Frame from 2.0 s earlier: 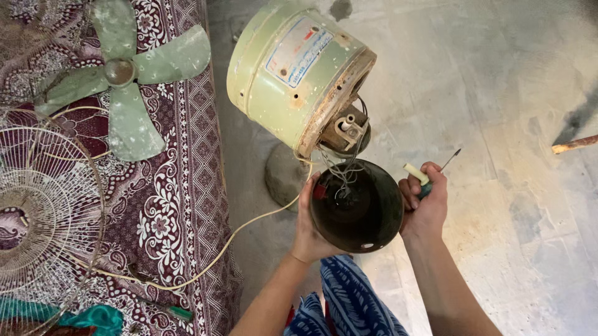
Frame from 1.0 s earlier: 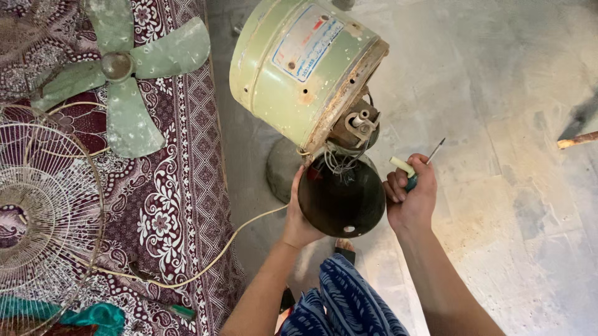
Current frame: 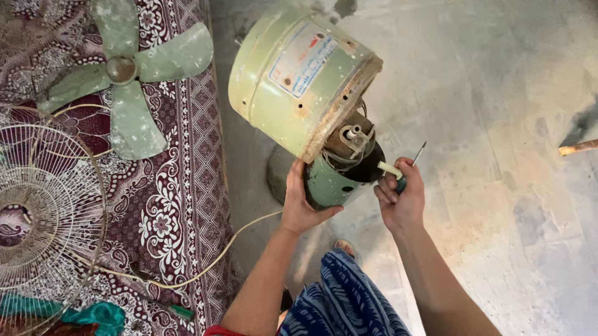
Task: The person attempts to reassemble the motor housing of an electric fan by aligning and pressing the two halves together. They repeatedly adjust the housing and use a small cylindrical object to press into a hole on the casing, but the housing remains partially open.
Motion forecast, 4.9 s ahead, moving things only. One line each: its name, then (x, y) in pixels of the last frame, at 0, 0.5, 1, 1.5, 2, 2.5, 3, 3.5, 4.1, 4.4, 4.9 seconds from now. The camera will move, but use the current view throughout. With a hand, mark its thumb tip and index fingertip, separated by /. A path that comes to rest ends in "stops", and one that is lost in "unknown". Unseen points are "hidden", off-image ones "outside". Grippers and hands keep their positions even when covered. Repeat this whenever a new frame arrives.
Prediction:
speckled green rear motor cover: (340, 179) (367, 171) stops
screwdriver with teal handle: (408, 171) (429, 198) (351, 291) outside outside outside outside (87, 319) (133, 278) (212, 275) (212, 275)
small cream plastic knob: (391, 170) (405, 197) (314, 243) outside outside outside outside (152, 280) (165, 267) stops
left hand: (341, 209)/(302, 155) (317, 193)/(312, 182) (300, 253)/(300, 227) outside/(112, 335) outside outside outside outside/(97, 331) (145, 313)/(128, 305) (118, 327)/(86, 323) (104, 327)/(20, 322)
right hand: (404, 163)/(400, 167) (432, 194)/(415, 195) (329, 261)/(306, 232) outside outside outside outside (148, 282)/(152, 275) (175, 256)/(165, 242) (194, 267)/(180, 242) (105, 320)/(82, 278)

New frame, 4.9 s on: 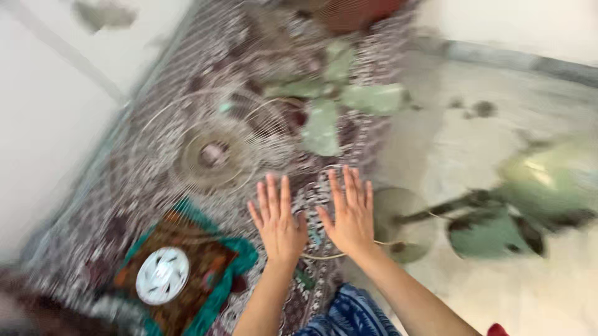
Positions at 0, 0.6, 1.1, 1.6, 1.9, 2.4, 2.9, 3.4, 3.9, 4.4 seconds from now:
left hand: (302, 214)/(282, 177) (453, 249)/(475, 201) (483, 265)/(507, 224) (477, 268)/(504, 229) (513, 266)/(545, 226) (549, 234)/(585, 187) (577, 205)/outside (593, 188)/outside (587, 183)/outside (577, 191)/outside
right hand: (317, 206)/(333, 168) (490, 251)/(551, 235) (522, 272)/(580, 262) (508, 280)/(556, 274) (542, 276)/outside (595, 244)/outside (589, 212)/outside (597, 190)/outside outside outside

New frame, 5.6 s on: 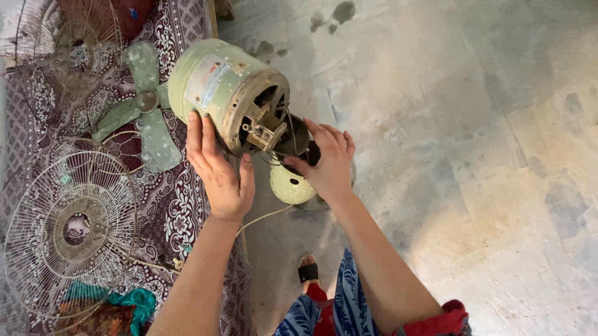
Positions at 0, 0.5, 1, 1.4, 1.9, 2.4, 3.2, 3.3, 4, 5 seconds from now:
speckled green rear motor cover: (294, 177) (294, 177) (294, 177) (294, 177) (294, 177) (294, 177) (294, 177) (294, 177) (296, 197) (296, 200)
left hand: (245, 151)/(204, 120) (242, 157)/(208, 124) (235, 175)/(178, 143) (150, 195)/(78, 179) (70, 226)/outside (130, 210)/(52, 198) (288, 227)/(241, 191) (302, 219)/(257, 179) (319, 228)/(287, 178) (335, 230)/(285, 182)
right hand: (285, 163)/(306, 121) (276, 157)/(281, 101) (246, 137)/(248, 100) (152, 162)/(136, 116) (83, 215)/(52, 174) (126, 211)/(100, 168) (354, 205)/(359, 166) (348, 205)/(358, 168) (340, 214)/(356, 171) (340, 221)/(357, 177)

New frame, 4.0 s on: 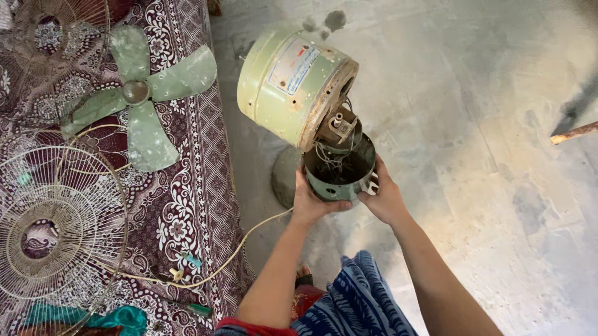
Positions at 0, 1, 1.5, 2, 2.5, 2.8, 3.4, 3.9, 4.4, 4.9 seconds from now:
speckled green rear motor cover: (339, 170) (352, 171) (350, 167) (350, 170) (355, 165) (361, 163) (368, 170) (372, 172) (376, 180) (377, 186)
left hand: (351, 205)/(310, 156) (364, 208)/(313, 159) (368, 211)/(314, 158) (372, 205)/(321, 159) (371, 184)/(318, 161) (375, 176)/(316, 164) (385, 189)/(321, 161) (383, 181)/(325, 161) (391, 193)/(326, 167) (397, 205)/(332, 171)
right hand: (360, 195)/(376, 153) (368, 199)/(391, 153) (373, 200)/(391, 149) (379, 198)/(392, 144) (377, 179)/(381, 120) (379, 168)/(380, 114) (381, 177)/(386, 130) (384, 166)/(390, 132) (391, 178)/(396, 135) (394, 189)/(399, 142)

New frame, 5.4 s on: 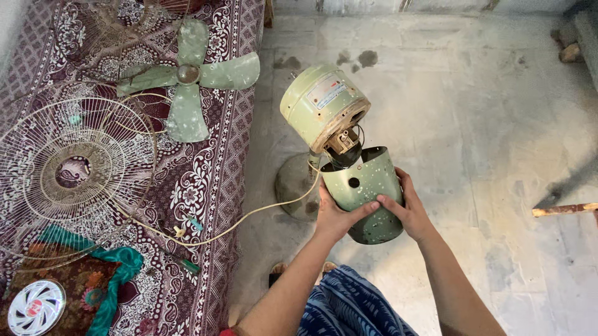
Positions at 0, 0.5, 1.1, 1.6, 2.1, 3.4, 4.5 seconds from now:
speckled green rear motor cover: (365, 194) (366, 193) (366, 200) (369, 200) (372, 174) (375, 172) (425, 159)
left hand: (375, 207)/(329, 174) (372, 201)/(334, 172) (373, 212)/(328, 180) (375, 210)/(330, 172) (373, 167)/(325, 166) (366, 175)/(325, 162) (429, 174)/(384, 152)
right hand: (380, 199)/(392, 168) (377, 194)/(392, 164) (380, 203)/(392, 172) (382, 200)/(398, 168) (390, 160)/(396, 153) (391, 161)/(392, 142) (460, 135)/(455, 133)

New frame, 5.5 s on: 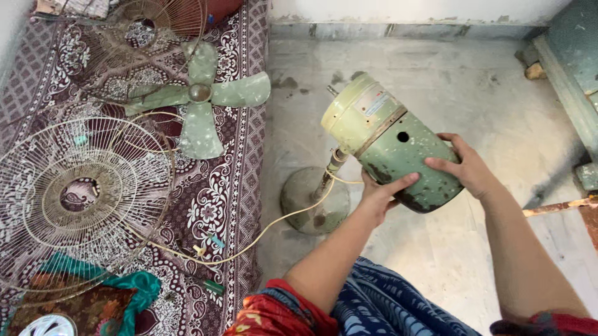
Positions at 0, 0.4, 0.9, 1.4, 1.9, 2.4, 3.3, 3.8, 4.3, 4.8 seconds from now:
speckled green rear motor cover: (411, 161) (404, 164) (402, 165) (403, 166) (419, 176) (414, 175) (410, 168) (404, 167) stops
left hand: (413, 179)/(374, 162) (388, 163)/(363, 162) (387, 165)/(361, 163) (388, 169)/(356, 162) (410, 193)/(369, 167) (404, 192)/(369, 167) (388, 169)/(355, 156) (383, 165)/(356, 157) (386, 165)/(348, 157) (345, 143)/(306, 119)
right hand: (429, 161)/(436, 138) (415, 169)/(428, 140) (413, 170)/(423, 136) (413, 174)/(425, 136) (431, 193)/(440, 148) (426, 193)/(435, 145) (420, 180)/(426, 134) (410, 178)/(427, 134) (430, 164)/(452, 138) (422, 185)/(453, 164)

